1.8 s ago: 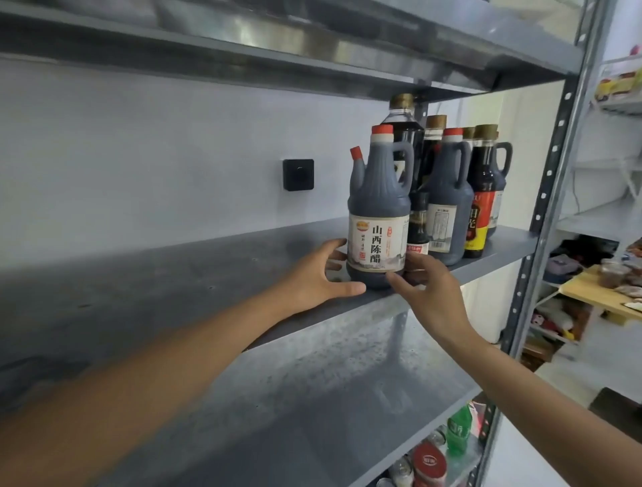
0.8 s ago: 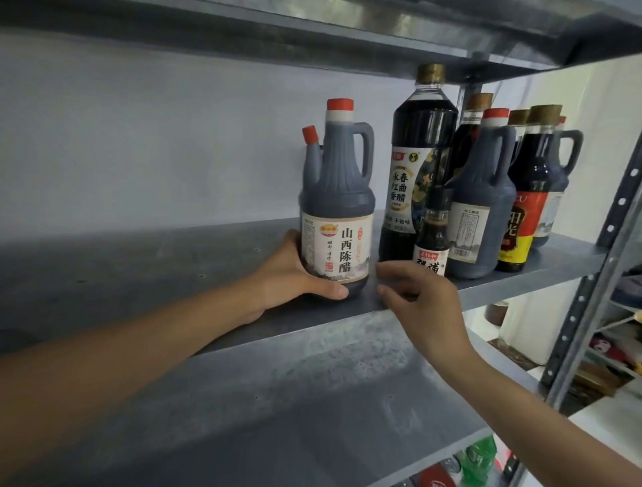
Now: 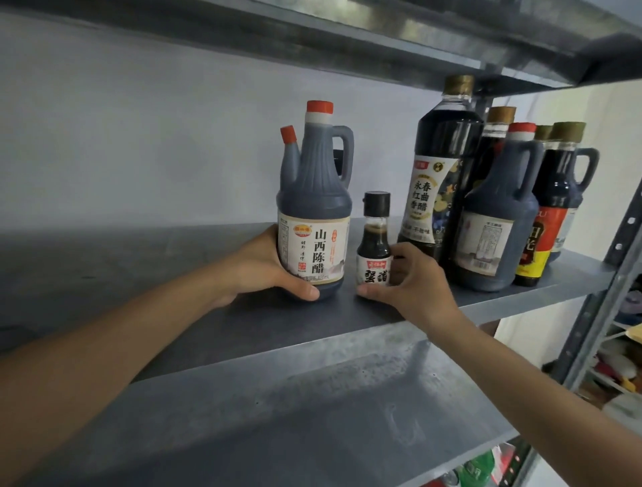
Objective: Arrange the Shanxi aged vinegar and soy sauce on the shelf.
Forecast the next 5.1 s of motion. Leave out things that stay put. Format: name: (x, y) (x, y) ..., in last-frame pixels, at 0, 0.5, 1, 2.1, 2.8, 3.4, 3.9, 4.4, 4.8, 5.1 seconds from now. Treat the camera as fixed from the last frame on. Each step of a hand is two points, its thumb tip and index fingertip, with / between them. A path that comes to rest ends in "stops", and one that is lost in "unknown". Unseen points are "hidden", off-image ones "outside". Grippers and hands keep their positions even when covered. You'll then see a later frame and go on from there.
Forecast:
gray vinegar jug with red cap: (314, 206) (285, 205) (286, 207) (296, 210) (301, 211) (327, 212) (370, 225) (411, 232) (478, 238) (478, 238)
small black-capped vinegar bottle: (374, 247) (340, 244) stops
tall Yongchun vinegar bottle with gold cap: (439, 176) (439, 176) (439, 176) (445, 182) (428, 181) (436, 185) (453, 188) (444, 189) (463, 194) (463, 194)
left hand: (318, 300)/(320, 241) (291, 300)/(296, 242) (294, 304)/(295, 239) (310, 263)/(283, 215) (311, 264)/(284, 216) (321, 280)/(296, 223) (328, 281)/(294, 231) (306, 297)/(291, 252) (311, 320)/(285, 328) (486, 338)/(456, 310)
right hand: (355, 290)/(377, 254) (320, 288)/(343, 246) (321, 292)/(338, 252) (392, 241)/(446, 212) (385, 242)/(427, 212) (398, 271)/(421, 226) (413, 278)/(415, 232) (397, 276)/(405, 234) (433, 302)/(427, 274) (521, 300)/(521, 269)

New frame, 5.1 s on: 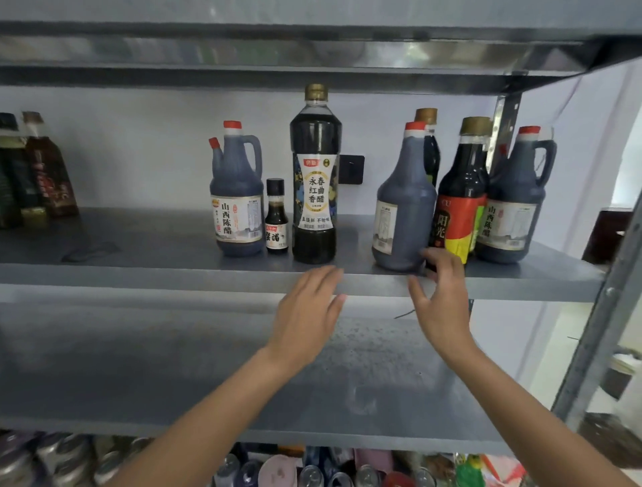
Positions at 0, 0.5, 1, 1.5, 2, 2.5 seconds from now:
gray vinegar jug with red cap: (404, 201) (393, 201) (374, 201) (368, 199) stops
square Danyu vinegar bottle with maroon label: (431, 159) (431, 159) (431, 159) (431, 159) (431, 159) (415, 184)
left hand: (343, 291)/(339, 272) (385, 152)/(412, 118) (385, 143)/(388, 127) (381, 142)/(375, 136) (381, 146)/(374, 141) (430, 141)/(436, 113)
right hand: (413, 277)/(418, 251) (376, 258)/(403, 228) (363, 250)/(384, 219) (358, 254)/(387, 214) (422, 232)/(482, 210) (432, 245)/(464, 217)

